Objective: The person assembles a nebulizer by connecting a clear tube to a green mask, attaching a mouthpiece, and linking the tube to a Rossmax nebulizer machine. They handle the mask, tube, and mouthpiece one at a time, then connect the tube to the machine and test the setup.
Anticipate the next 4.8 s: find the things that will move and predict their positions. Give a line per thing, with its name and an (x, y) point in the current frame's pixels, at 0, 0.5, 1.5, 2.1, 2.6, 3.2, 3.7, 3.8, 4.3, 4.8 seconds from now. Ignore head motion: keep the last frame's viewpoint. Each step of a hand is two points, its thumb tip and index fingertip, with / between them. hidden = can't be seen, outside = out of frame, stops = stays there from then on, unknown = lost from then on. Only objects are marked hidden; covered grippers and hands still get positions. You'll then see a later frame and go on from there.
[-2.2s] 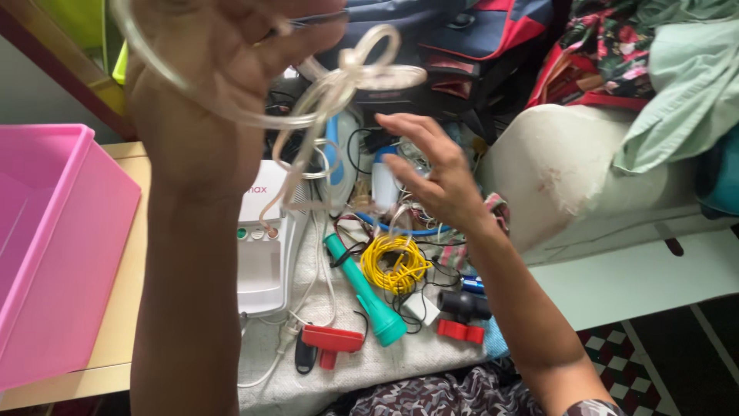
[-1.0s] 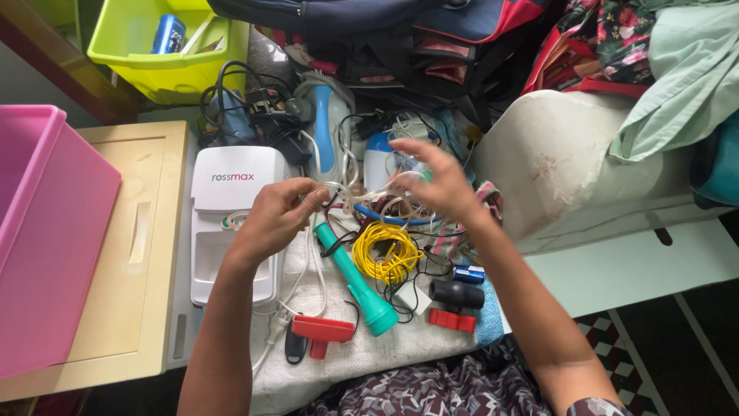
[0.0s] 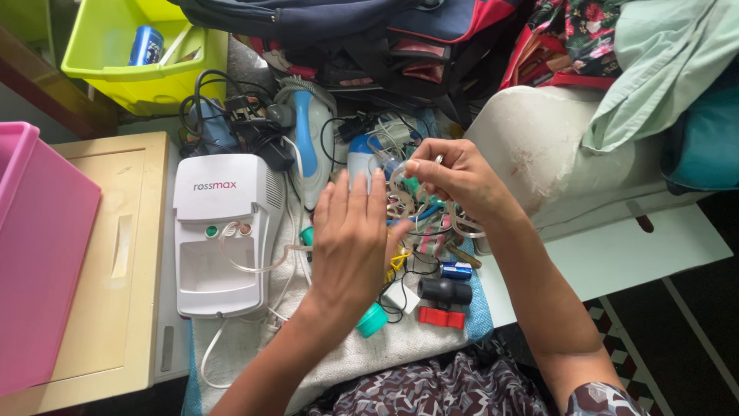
clear plastic tube: (398, 202) (401, 156) (431, 104) (431, 231) (386, 154) (351, 172) (372, 171) (376, 156) (318, 178) (309, 162)
left hand: (407, 222)/(377, 169) (336, 166)/(349, 172) (281, 220)/(266, 174) (427, 125)/(434, 61) (321, 185)/(330, 144) (302, 153)/(290, 131) (365, 174)/(357, 169) (364, 172)/(358, 178) (371, 183)/(375, 182) unknown
right hand: (414, 168)/(411, 176) (373, 190)/(346, 173) (467, 117)/(442, 126) (525, 239)/(490, 245) (431, 132)/(436, 124) (398, 192)/(399, 133) (384, 175)/(375, 164) (393, 153)/(386, 144) (377, 171)/(354, 128) (380, 176)/(385, 167)

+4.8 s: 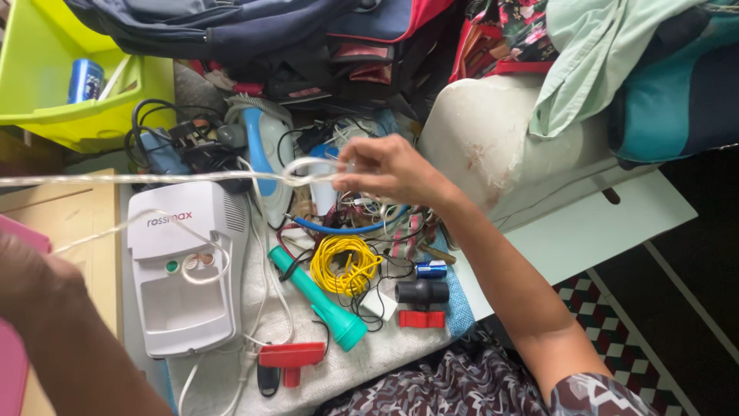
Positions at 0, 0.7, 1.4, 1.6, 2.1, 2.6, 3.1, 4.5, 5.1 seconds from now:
clear plastic tube: (266, 177) (324, 181) (287, 179) (279, 115) (329, 151) (234, 153) (330, 121) (283, 229) (259, 238)
green nebulizer mask with clear cup: (388, 201) (388, 201) (388, 201) (414, 179) (406, 123) (406, 123) (404, 194) (352, 208) (355, 261)
right hand: (342, 183)/(347, 173) (354, 176)/(344, 183) (418, 158)/(423, 166) (467, 62)/(459, 74) (359, 149)/(359, 155) (404, 148)/(395, 150) (466, 84)/(436, 112) (336, 206)/(333, 155) (337, 249)/(318, 216)

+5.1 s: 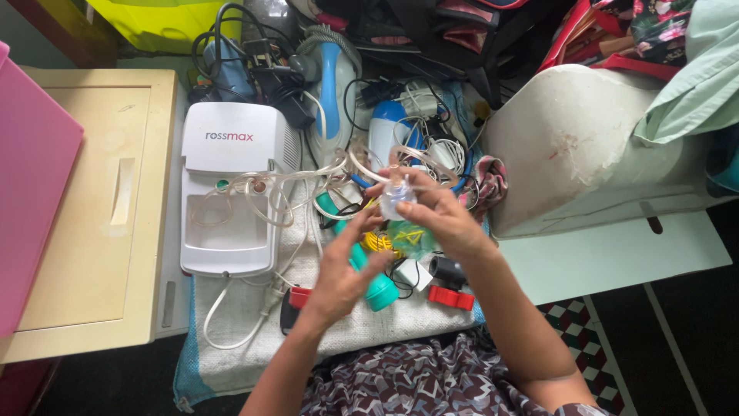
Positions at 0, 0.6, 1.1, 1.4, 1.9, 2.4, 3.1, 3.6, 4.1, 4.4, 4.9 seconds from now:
clear plastic tube: (318, 179) (301, 194) (257, 184) (253, 184) (253, 182) (261, 189) (275, 182) (275, 182) (275, 182) (274, 187) (279, 192)
green nebulizer mask with clear cup: (406, 225) (345, 282) (289, 240) (303, 237) (305, 231) (319, 226) (309, 225) (335, 221) stops
left hand: (388, 251)/(364, 206) (363, 299)/(333, 259) (307, 245)/(251, 218) (318, 241)/(274, 223) (318, 233)/(278, 223) (322, 230)/(276, 212) (321, 232)/(281, 215) (233, 195)/(218, 181) (223, 188)/(222, 194) (236, 182)/(215, 191) (216, 176)/(212, 179)
right hand: (402, 207)/(381, 171) (462, 224)/(447, 193) (262, 186)/(250, 177) (257, 182)/(256, 170) (260, 181)/(254, 171) (253, 194)/(229, 178) (283, 164)/(250, 139) (324, 174)/(335, 129) (325, 172)/(329, 139) stops

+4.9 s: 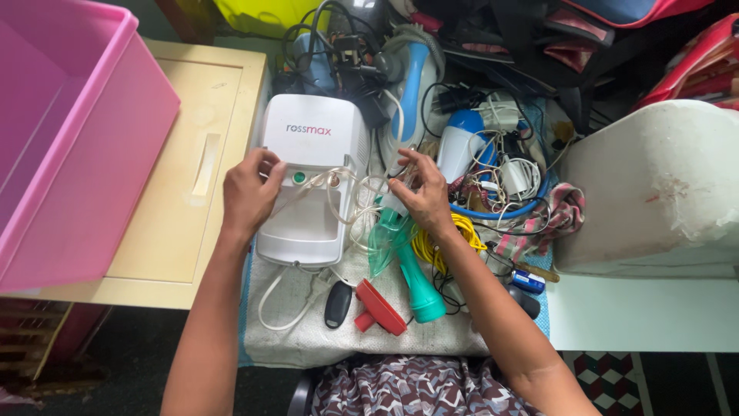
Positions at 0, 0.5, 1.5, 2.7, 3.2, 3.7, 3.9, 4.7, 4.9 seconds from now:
green nebulizer mask with clear cup: (388, 233) (387, 232) (384, 232) (381, 235) (384, 236) (382, 237) (384, 240) (377, 246) (358, 240)
left hand: (285, 167)/(280, 168) (275, 191)/(287, 174) (278, 193)/(289, 174) (282, 200)/(298, 181) (275, 205)/(290, 178) (280, 207)/(300, 180) (291, 207)/(301, 180) (339, 207)/(308, 164) (335, 212)/(310, 165)
right hand: (391, 180)/(399, 148) (392, 181)/(399, 148) (392, 183)/(400, 151) (392, 187)/(399, 155) (393, 187)/(400, 154) (393, 188)/(400, 155) (394, 189)/(401, 155) (331, 188)/(333, 179) (340, 163)/(343, 159)

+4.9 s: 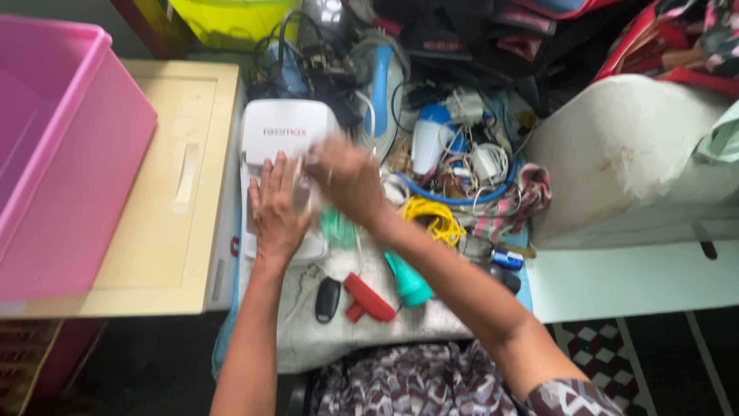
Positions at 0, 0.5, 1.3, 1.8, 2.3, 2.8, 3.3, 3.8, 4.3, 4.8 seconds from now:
clear plastic tube: (314, 171) (394, 122) (414, 210) (368, 245) (337, 237) (384, 266) (386, 266) (382, 207) (439, 196) (366, 180)
green nebulizer mask with clear cup: (338, 225) (423, 182) (359, 209) (328, 212) (384, 198) (433, 213) (411, 208) (338, 111) (410, 152) (362, 94)
left hand: (318, 206)/(290, 163) (427, 220)/(384, 169) (359, 212)/(369, 200) (304, 205)/(342, 186) (386, 213)/(373, 187) (391, 212)/(385, 178) (420, 245)/(415, 204) (335, 147)/(304, 108) (364, 173)/(375, 140) (339, 138)/(328, 74)
right hand: (315, 154)/(317, 151) (467, 126)/(469, 99) (440, 188)/(429, 171) (387, 271)/(377, 233) (406, 235)/(401, 184) (458, 226)/(434, 213) (462, 184)/(427, 177) (428, 231)/(416, 211) (466, 160)/(470, 155) (385, 209)/(382, 196)

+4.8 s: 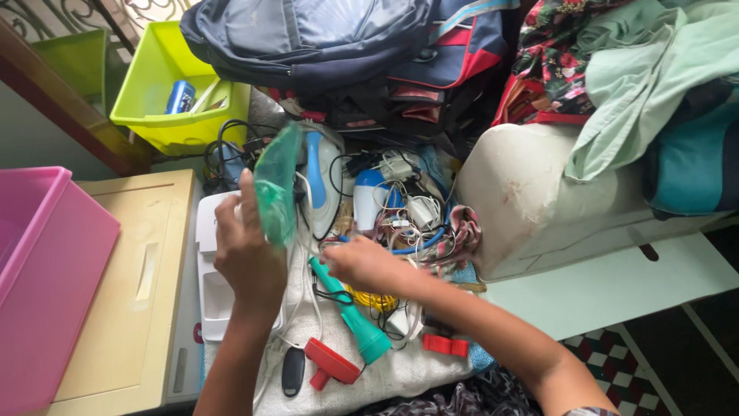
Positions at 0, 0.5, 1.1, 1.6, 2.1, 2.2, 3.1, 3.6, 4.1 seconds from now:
clear plastic tube: (314, 248) (370, 243) (336, 288) (349, 231) (317, 169) (328, 183) (446, 238) (377, 178) (393, 114)
green nebulizer mask with clear cup: (277, 185) (358, 231) (264, 179) (222, 172) (157, 98) (198, 93) (382, 212) (334, 223) (137, 224)
left hand: (270, 221)/(243, 176) (305, 250)/(311, 207) (282, 209)/(244, 179) (273, 206)/(242, 185) (269, 164)/(190, 110) (282, 141)/(216, 97) (320, 222)/(336, 181) (280, 232)/(317, 204) (109, 249)/(123, 210)
right hand: (331, 272)/(327, 261) (361, 169)/(359, 163) (354, 292)/(345, 279) (379, 236)/(377, 229) (359, 196)/(344, 194) (350, 182)/(330, 162) (363, 153)/(364, 143) (385, 169)/(381, 149) (449, 110)/(441, 111)

